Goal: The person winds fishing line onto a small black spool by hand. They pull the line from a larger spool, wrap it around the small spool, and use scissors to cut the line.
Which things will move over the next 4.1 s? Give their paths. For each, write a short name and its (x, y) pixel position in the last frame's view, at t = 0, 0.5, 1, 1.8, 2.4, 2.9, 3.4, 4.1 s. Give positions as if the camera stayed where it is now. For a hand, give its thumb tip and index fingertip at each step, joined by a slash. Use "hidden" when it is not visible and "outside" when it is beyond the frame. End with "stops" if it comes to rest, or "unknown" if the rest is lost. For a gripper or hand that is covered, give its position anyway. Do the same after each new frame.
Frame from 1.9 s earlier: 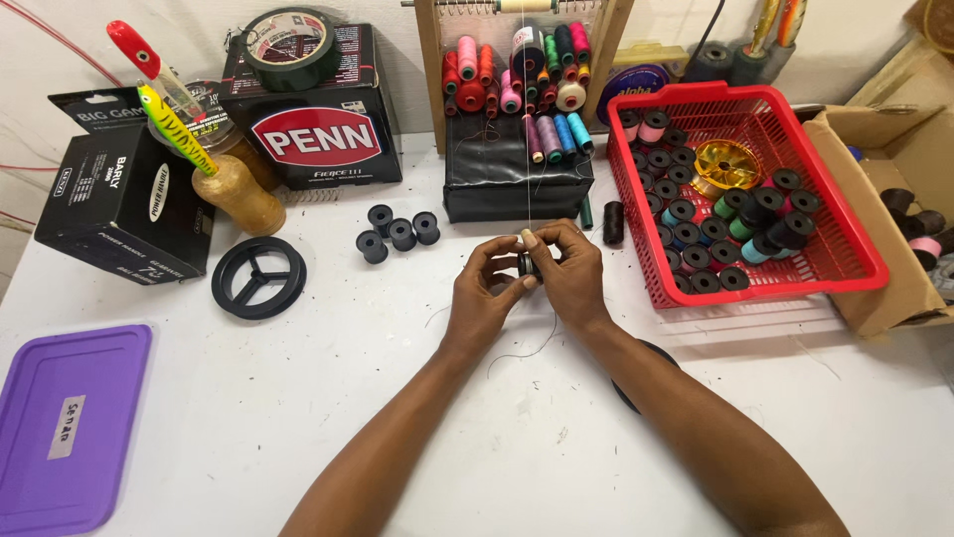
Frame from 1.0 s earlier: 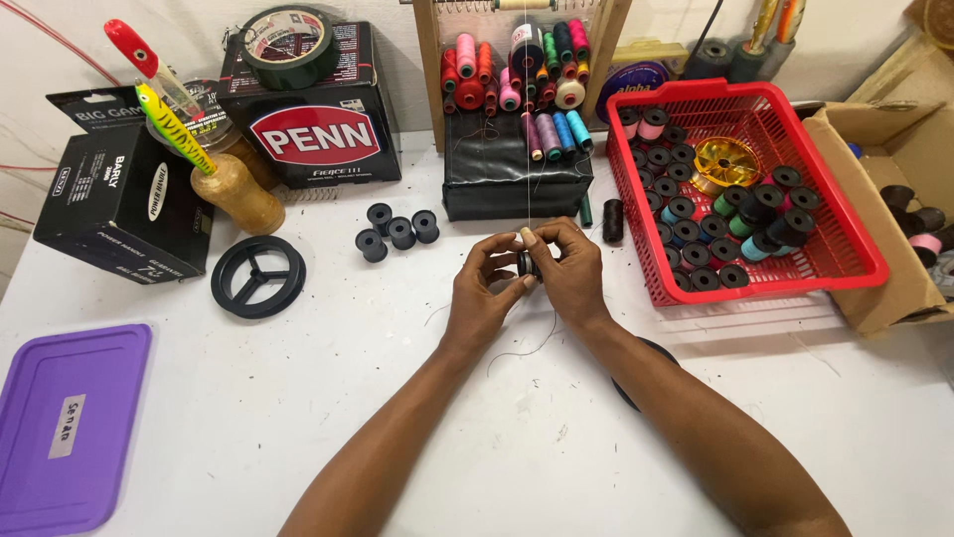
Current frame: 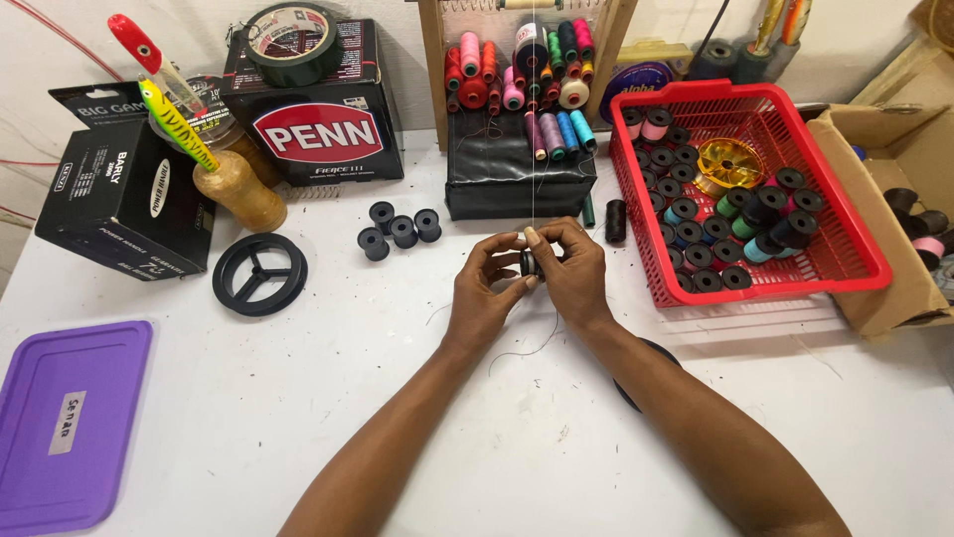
left hand: (540, 281)/(515, 234) (538, 279)/(515, 234) (538, 280)/(516, 235) (538, 280)/(516, 234) (544, 282)/(516, 230) (536, 280)/(516, 231) (539, 282)/(519, 235) (540, 281)/(524, 251)

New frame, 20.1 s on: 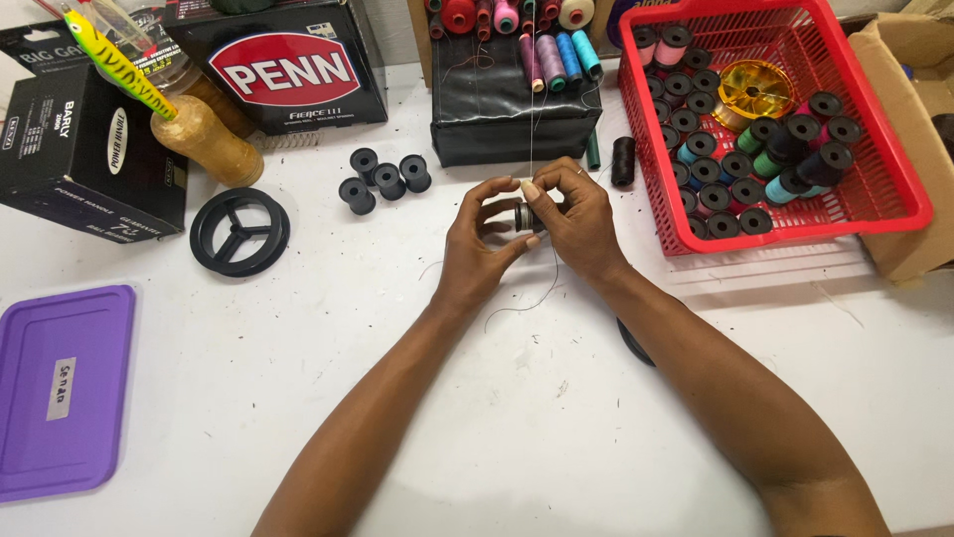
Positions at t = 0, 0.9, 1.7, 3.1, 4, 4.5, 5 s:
left hand: (543, 241)/(508, 178) (535, 236)/(509, 184) (533, 236)/(511, 185) (530, 228)/(508, 183) (532, 237)/(513, 192) stops

